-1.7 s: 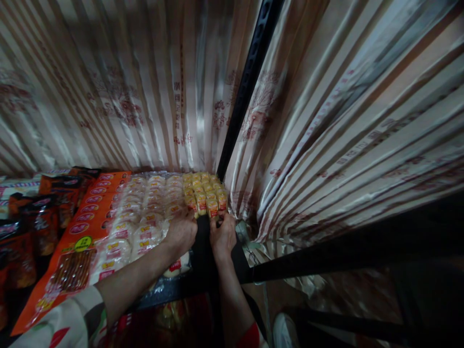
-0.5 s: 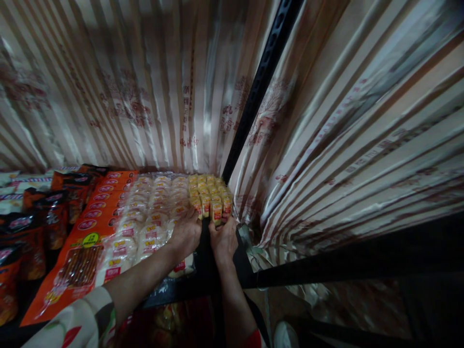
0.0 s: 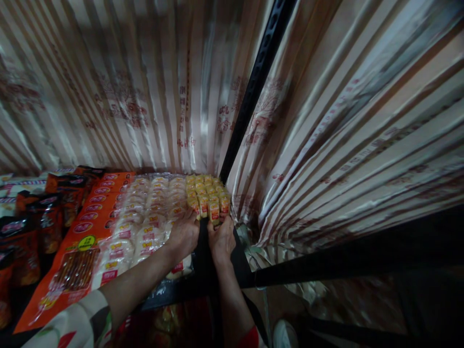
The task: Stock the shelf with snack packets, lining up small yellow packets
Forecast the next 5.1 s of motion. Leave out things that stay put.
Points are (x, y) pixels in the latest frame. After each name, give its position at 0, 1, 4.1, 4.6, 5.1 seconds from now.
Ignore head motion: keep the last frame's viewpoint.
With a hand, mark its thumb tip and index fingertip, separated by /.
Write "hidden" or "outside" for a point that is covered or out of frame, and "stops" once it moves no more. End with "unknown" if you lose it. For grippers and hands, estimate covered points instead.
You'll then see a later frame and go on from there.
left hand: (196, 229)/(198, 224) (205, 231)/(208, 228) unknown
right hand: (214, 223)/(220, 217) (213, 221)/(211, 214) unknown

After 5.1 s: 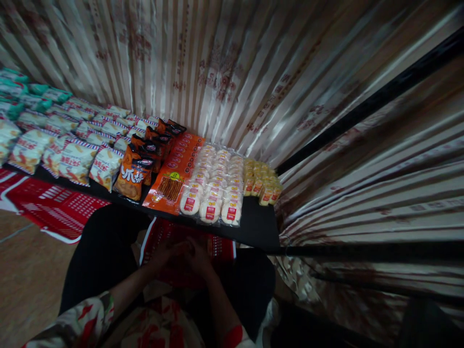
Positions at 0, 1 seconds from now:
left hand: (183, 246)/(183, 243) (192, 260)/(188, 255)
right hand: (188, 255)/(185, 237) (196, 257)/(200, 238)

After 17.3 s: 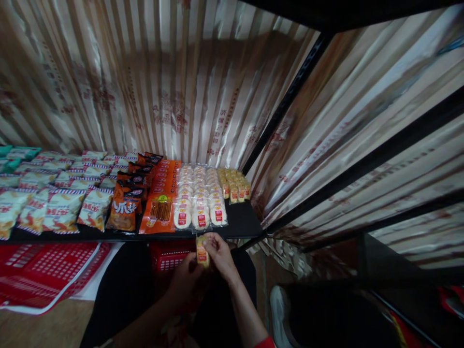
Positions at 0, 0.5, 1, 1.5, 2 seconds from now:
small yellow snack packet with red label: (203, 251) (218, 234) (233, 224) (240, 217) (238, 212)
left hand: (202, 264)/(204, 258) (214, 245)/(215, 242) (227, 228)/(230, 231) (235, 222)/(238, 225) (237, 217)/(242, 220)
right hand: (203, 242)/(204, 238) (221, 232)/(221, 227) (231, 229)/(234, 221) (238, 223)/(242, 216) (238, 219)/(242, 212)

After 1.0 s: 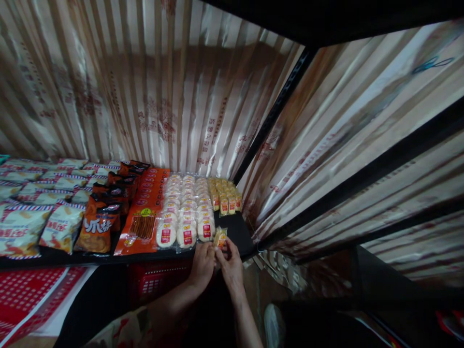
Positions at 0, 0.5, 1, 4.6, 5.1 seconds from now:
small yellow snack packet with red label: (220, 241) (229, 231) (227, 226) hidden hidden
left hand: (213, 246)/(217, 249) (223, 238)/(227, 241) (225, 232)/(230, 235) unknown
right hand: (218, 247)/(222, 237) (226, 239)/(231, 230) (227, 234)/(231, 225) unknown

